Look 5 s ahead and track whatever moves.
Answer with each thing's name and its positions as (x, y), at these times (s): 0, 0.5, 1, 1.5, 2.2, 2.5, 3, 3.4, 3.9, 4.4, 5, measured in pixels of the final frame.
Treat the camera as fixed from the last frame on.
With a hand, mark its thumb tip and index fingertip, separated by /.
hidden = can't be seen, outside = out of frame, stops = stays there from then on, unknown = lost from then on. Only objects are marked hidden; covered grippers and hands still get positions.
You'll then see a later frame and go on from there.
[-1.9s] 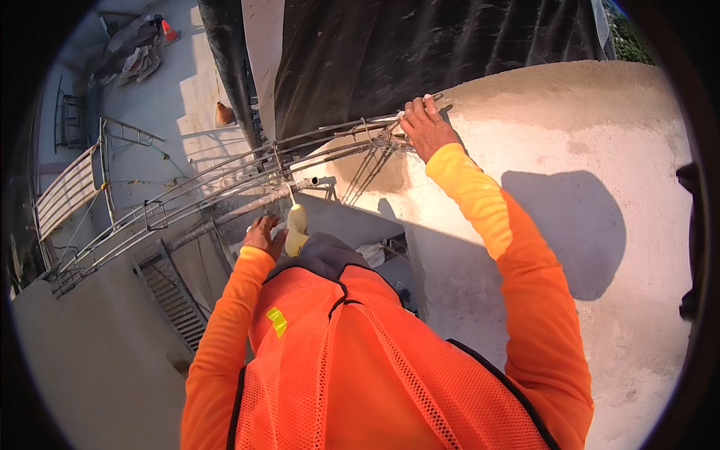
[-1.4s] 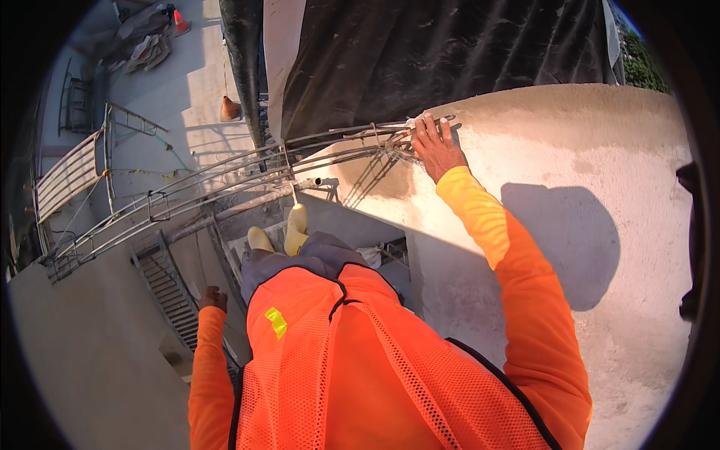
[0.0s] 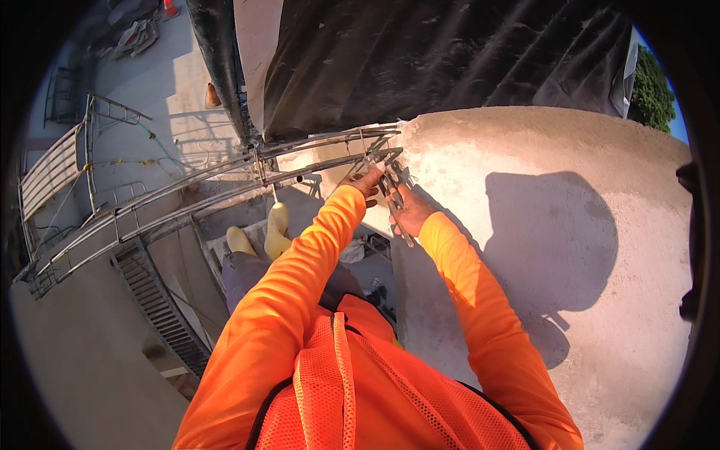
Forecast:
metal pincers: (394, 198) (404, 177) (397, 183) (405, 199) (373, 210) (350, 224) (367, 200) (285, 165) (280, 180) stops
thin tie wire: hidden hidden hidden hidden hidden (328, 189) (186, 264) (181, 320) (230, 294) (286, 311) (386, 252)
left hand: (382, 165)/(372, 176) (384, 145)/(389, 155) (371, 149)/(390, 159) (377, 157)/(387, 171) (359, 164)/(367, 172) (334, 190)/(327, 181) (178, 250)/(180, 250) (164, 308)/(166, 295) (218, 316)/(220, 280) (274, 331)/(289, 316) (253, 289)/(271, 275)
right hand: (394, 210)/(389, 201) (424, 192)/(431, 175) (411, 200)/(421, 182) (407, 202)/(409, 204) (378, 223)/(364, 231) (355, 254)/(347, 241) (342, 208)/(335, 192) (284, 168)/(291, 164) (248, 305)/(237, 294) (288, 291)/(284, 288) (393, 262)/(387, 257)

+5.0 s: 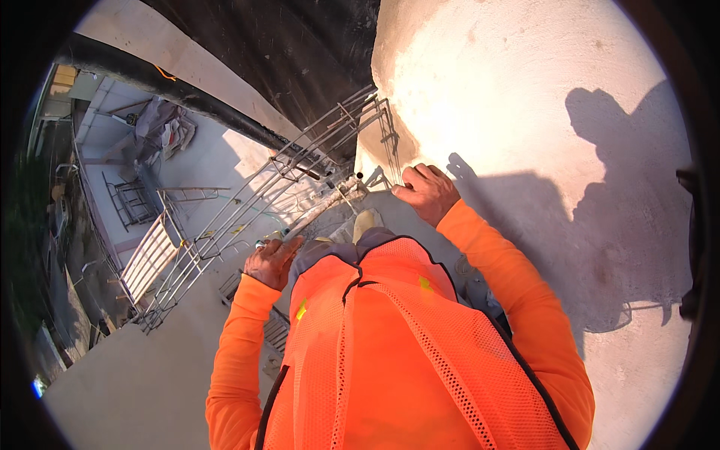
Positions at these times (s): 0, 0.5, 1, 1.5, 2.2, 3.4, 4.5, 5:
thin tie wire: (396, 186) (430, 101) (357, 173) (391, 140) (446, 164) (369, 92) (366, 90) (412, 92)
left hand: (292, 255)/(299, 238) (353, 253)/(351, 215) (344, 155)/(342, 162) (357, 100)/(348, 93) (368, 109)/(361, 109) (368, 103)/(369, 98) (365, 92)/(362, 94) (379, 102)/(377, 100)
right hand: (408, 193)/(400, 190) (420, 112)/(428, 101) (371, 185)/(364, 176) (405, 148)/(400, 142) (391, 118)/(396, 116) (375, 98)/(373, 104) (371, 101)/(373, 99) (358, 97)/(349, 97)

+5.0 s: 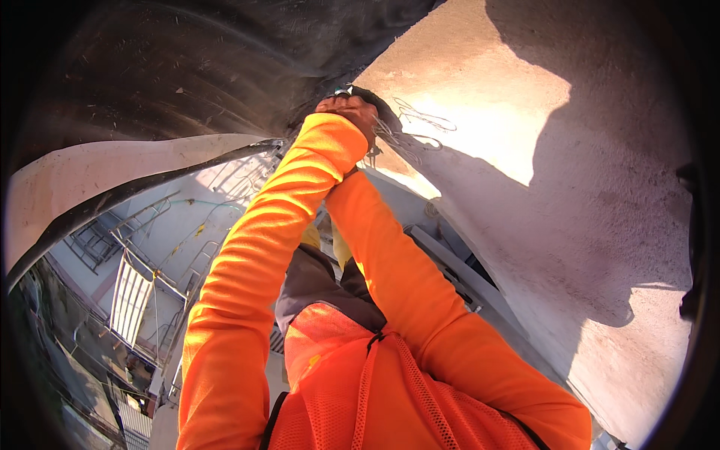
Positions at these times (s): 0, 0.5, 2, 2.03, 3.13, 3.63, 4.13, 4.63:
metal pincers: hidden (269, 239) (394, 166) (396, 167) (384, 153) (364, 125) (385, 157) (374, 163)
thin tie wire: (414, 118) (419, 154) stops
left hand: (362, 126)/(356, 120) (396, 216)/(392, 175) (439, 170)/(433, 134) (439, 172)/(433, 137) (377, 136)/(386, 156) (396, 132)/(390, 146) (401, 137)/(402, 151) (379, 124)/(392, 139)
right hand: (329, 121)/(315, 121) (281, 268)/(281, 231) (371, 98)/(352, 61) (370, 97)/(352, 61) (387, 151)/(391, 143) (392, 194)/(412, 154) (385, 194)/(402, 165) (380, 177)/(376, 181)

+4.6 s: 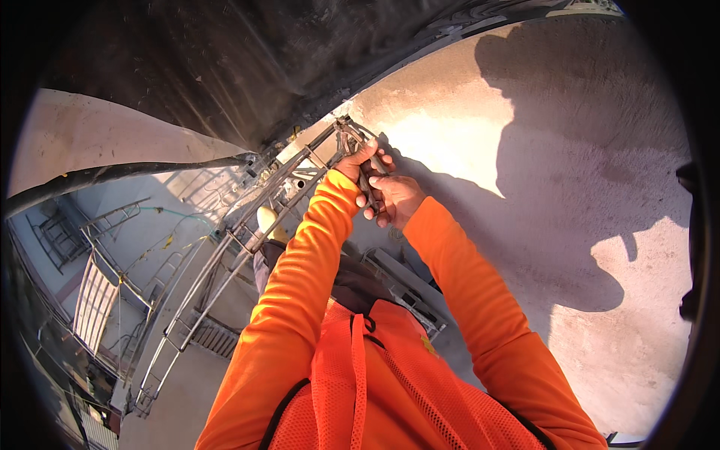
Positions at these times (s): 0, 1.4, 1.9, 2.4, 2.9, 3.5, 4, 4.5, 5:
metal pincers: (367, 166) (368, 165) (363, 153) (370, 213) (409, 223) (340, 138) (353, 150) stops
thin tie wire: (411, 156) (411, 156) (386, 176) (360, 198) (232, 309) (242, 324) (322, 273) (320, 278) (312, 244)
left hand: (370, 136)/(380, 150) (365, 128)/(366, 147) (363, 136)/(362, 151) (355, 200)/(347, 199) (222, 288)/(223, 275) (236, 316)/(236, 302) (300, 253)/(302, 244) (289, 230)/(294, 223) (280, 210)/(279, 218)
right hand: (369, 180)/(363, 185) (368, 172)/(361, 180) (373, 180)/(375, 178) (380, 237)/(371, 225) (395, 270)/(382, 260) (342, 157)/(334, 154) (312, 241)/(298, 234) (318, 247)/(311, 253) (318, 235)/(307, 236)

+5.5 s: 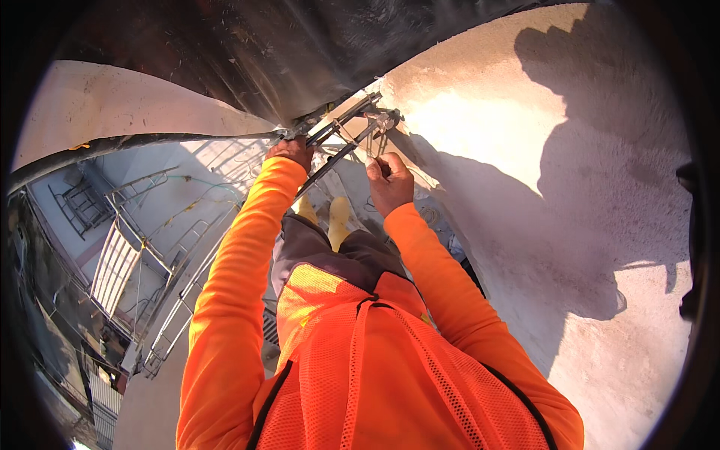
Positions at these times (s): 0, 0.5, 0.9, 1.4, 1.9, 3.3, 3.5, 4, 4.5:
metal pincers: (381, 128) (381, 128) (381, 128) (381, 128) (381, 128) (381, 128) (381, 128) (388, 122) (345, 143)
thin tie wire: (349, 157) (340, 148) (316, 154) (307, 162) (305, 162) (303, 164) (342, 193) (354, 171) (356, 176)
left hand: (315, 149)/(299, 142) (312, 150)/(299, 149) (311, 155)/(305, 151) (303, 161)/(295, 147) (296, 160)/(301, 143) (304, 146)/(305, 146) (305, 146)/(305, 146) (304, 144)/(303, 144) (309, 140)/(306, 142)
right hand: (366, 161)/(369, 164) (363, 170)/(358, 158) (329, 160)/(321, 153) (325, 167)/(319, 158) (315, 166)/(314, 163) (311, 171)/(310, 167) (333, 158)/(333, 148) (392, 125)/(401, 127) (367, 167)/(368, 149)

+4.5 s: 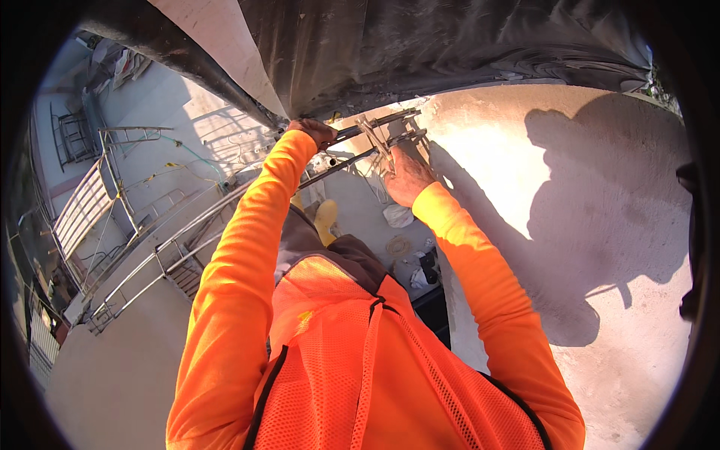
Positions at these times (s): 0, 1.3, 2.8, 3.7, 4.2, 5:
metal pincers: (377, 144) (361, 158) (369, 196) (373, 187) (391, 181) (364, 201)
left hand: (336, 132)/(332, 134) (324, 151)/(331, 132) (377, 200)/(393, 179) (385, 193)/(399, 176) (386, 187)/(402, 161) (384, 197)/(395, 180)
right hand: (391, 171)/(395, 156) (381, 175)/(378, 170) (376, 204)/(371, 218) (382, 203)/(384, 215) (391, 199)/(403, 209) (378, 214)/(392, 205)

